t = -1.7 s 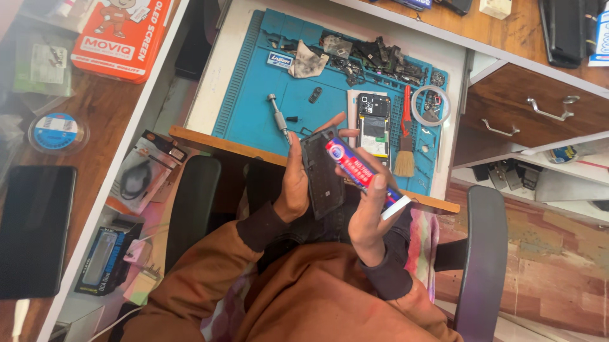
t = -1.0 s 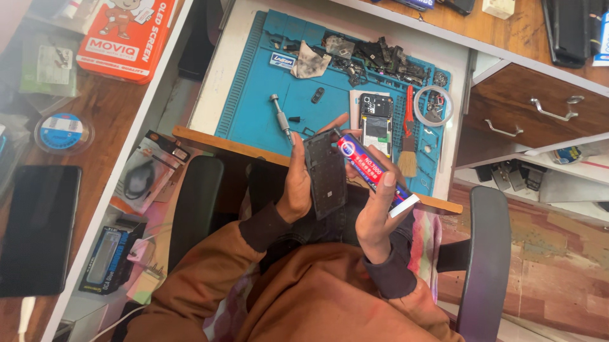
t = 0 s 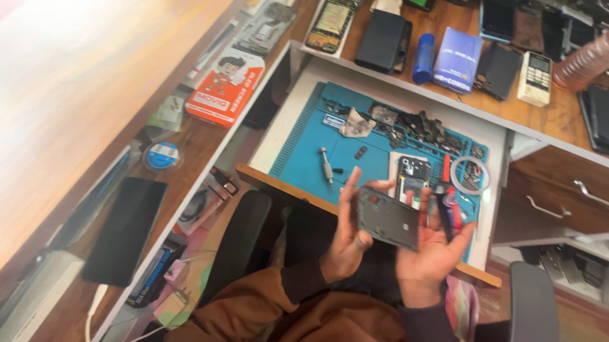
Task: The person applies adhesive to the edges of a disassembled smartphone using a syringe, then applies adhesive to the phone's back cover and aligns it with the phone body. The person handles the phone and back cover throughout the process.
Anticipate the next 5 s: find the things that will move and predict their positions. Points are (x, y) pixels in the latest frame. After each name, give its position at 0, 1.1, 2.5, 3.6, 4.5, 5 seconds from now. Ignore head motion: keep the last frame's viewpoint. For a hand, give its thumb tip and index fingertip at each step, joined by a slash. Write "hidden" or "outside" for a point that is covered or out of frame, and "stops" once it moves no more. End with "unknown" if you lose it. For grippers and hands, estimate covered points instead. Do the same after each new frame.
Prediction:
black phone back cover: (388, 219) (362, 195) (361, 198) (358, 189) stops
red and blue glue tube: (450, 213) (423, 227) (362, 233) (370, 228) (371, 226) (379, 222)
left hand: (366, 239)/(355, 167) (352, 168)/(389, 165) (352, 174)/(391, 168) (344, 168)/(379, 152) (341, 162)/(376, 150) (345, 165)/(376, 149)
right hand: (475, 226)/(451, 198) (455, 230)/(424, 207) (367, 233)/(362, 209) (377, 228)/(368, 207) (380, 225)/(370, 205) (389, 223)/(380, 202)

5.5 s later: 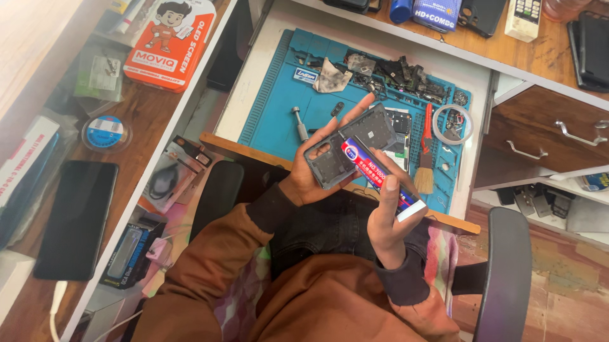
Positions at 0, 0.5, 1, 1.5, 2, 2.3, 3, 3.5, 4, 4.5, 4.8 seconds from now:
red and blue glue tube: (381, 177) (387, 174) (392, 174) (397, 171) (402, 169) (406, 167) (412, 165) (418, 165) (427, 163) (428, 164) (433, 164)
left hand: (334, 116)/(373, 97) (335, 115)/(374, 98) (335, 118)/(373, 100) (337, 118)/(373, 102) (336, 119)/(375, 102) (338, 118)/(377, 104) (337, 121)/(374, 106) (339, 123)/(379, 109) (339, 125)/(378, 112) stops
right hand: (392, 177)/(382, 154) (397, 175)/(387, 153) (403, 174)/(392, 153) (407, 172)/(397, 149) (412, 168)/(401, 146) (417, 166)/(405, 147) (422, 164)/(413, 144) (427, 166)/(418, 145) (438, 163)/(427, 143) (440, 165)/(428, 144) (445, 164)/(434, 142)

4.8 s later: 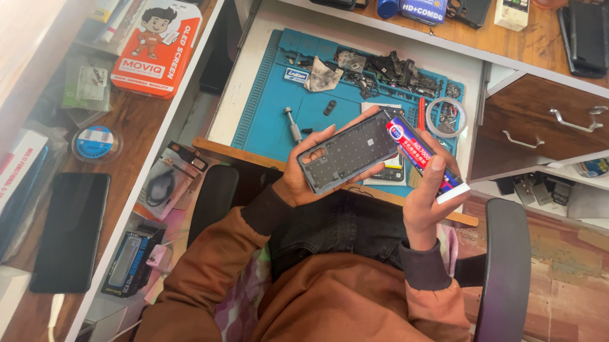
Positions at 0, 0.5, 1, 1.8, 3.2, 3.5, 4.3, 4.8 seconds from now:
black phone back cover: (347, 152) (340, 170) (341, 171) (341, 169) (346, 164) stops
red and blue glue tube: (425, 159) (437, 162) (381, 176) (373, 180) (381, 182) (387, 178) (380, 185) (383, 185)
left hand: (331, 124)/(373, 111) (326, 122)/(367, 105) (316, 119)/(370, 117) (315, 121)/(367, 118) (314, 130)/(363, 107) (315, 135)/(358, 99) (312, 134)/(359, 101) (313, 134)/(364, 103)
right hand: (438, 158)/(426, 137) (463, 162)/(439, 141) (397, 176)/(383, 154) (383, 180)/(372, 157) (396, 181)/(381, 159) (403, 178)/(391, 152) (395, 186)/(379, 161) (397, 188)/(381, 162)

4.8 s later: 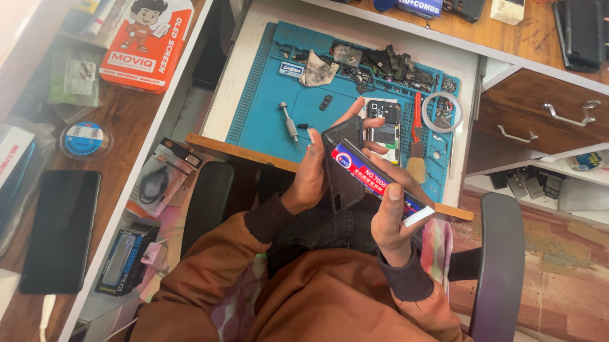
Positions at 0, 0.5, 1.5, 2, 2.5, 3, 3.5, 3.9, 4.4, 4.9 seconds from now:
black phone back cover: (344, 164) (347, 166) (345, 164) (347, 165) (349, 167) (351, 171) (374, 157) (373, 168) (342, 157) (341, 156)
red and blue glue tube: (380, 181) (396, 175) (393, 174) (399, 172) (397, 174) (404, 173) (434, 145) (444, 148) (419, 176) (354, 190)
left hand: (309, 130)/(360, 99) (311, 131)/(363, 99) (309, 132)/(359, 100) (310, 132)/(362, 100) (312, 136)/(361, 99) (313, 142)/(353, 96) (323, 167)/(313, 93) (306, 119)/(380, 122) (319, 125)/(366, 120) (322, 127)/(364, 120)
right hand: (394, 184)/(377, 158) (411, 179)/(397, 153) (411, 174)/(398, 149) (416, 172)/(402, 147) (414, 176)/(402, 152) (419, 176)/(408, 152) (463, 160)/(423, 131) (485, 164)/(447, 131) (452, 188)/(430, 157) (356, 190)/(354, 167)

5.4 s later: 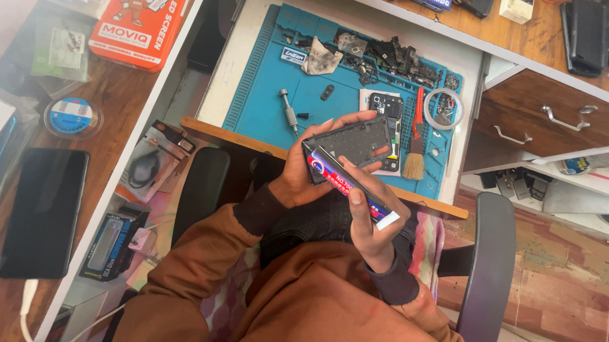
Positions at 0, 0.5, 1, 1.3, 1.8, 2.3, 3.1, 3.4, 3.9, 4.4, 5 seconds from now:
red and blue glue tube: (350, 186) (358, 183) (361, 184) (365, 181) (364, 182) (366, 180) (378, 173) (377, 172) (384, 171) (389, 167) (396, 166)
left hand: (330, 118)/(374, 114) (330, 117)/(373, 113) (329, 118)/(370, 106) (324, 113)/(369, 106) (326, 113)/(365, 103) (317, 108)/(364, 102) (319, 110)/(364, 96) (320, 109)/(363, 91) (322, 111)/(364, 95) (321, 107)/(366, 95) (326, 113)/(370, 100)
right hand: (354, 187)/(351, 163) (364, 183)/(359, 161) (369, 183)/(361, 161) (374, 180)/(365, 160) (373, 181)/(362, 160) (377, 179)/(365, 159) (388, 172)/(378, 153) (387, 173)/(377, 153) (395, 170)/(385, 148) (401, 167)/(392, 146) (404, 165)/(398, 143)

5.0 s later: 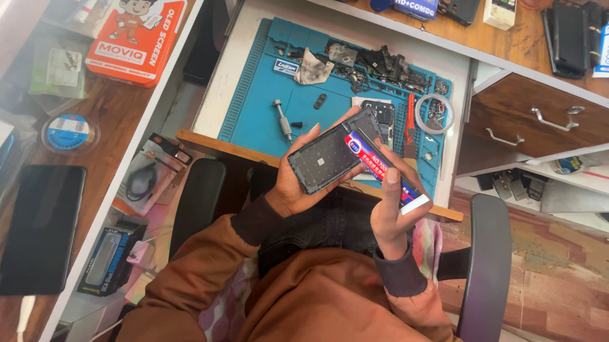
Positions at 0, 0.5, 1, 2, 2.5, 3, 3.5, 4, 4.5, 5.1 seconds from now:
black phone back cover: (334, 151) (334, 151) (336, 151) (337, 153) (338, 154) (341, 154) (341, 154) (342, 157) (338, 154) (344, 160)
red and blue glue tube: (384, 170) (386, 169) (401, 163) (408, 161) (409, 161) (417, 163) (413, 164) (414, 165) (449, 179) (425, 173)
left hand: (316, 122)/(358, 108) (317, 121)/(358, 108) (318, 123)/(360, 109) (320, 125)/(362, 111) (320, 124)/(362, 111) (323, 126)/(367, 112) (324, 126)/(366, 112) (326, 132)/(366, 113) (313, 144)/(357, 106) (323, 153)/(367, 114)
right hand: (392, 169)/(385, 148) (394, 168)/(387, 147) (410, 163)/(401, 145) (417, 160)/(410, 142) (419, 160)/(410, 141) (426, 161)/(419, 142) (422, 162)/(416, 143) (422, 165)/(416, 145) (471, 186)/(457, 165) (443, 177)/(434, 160)

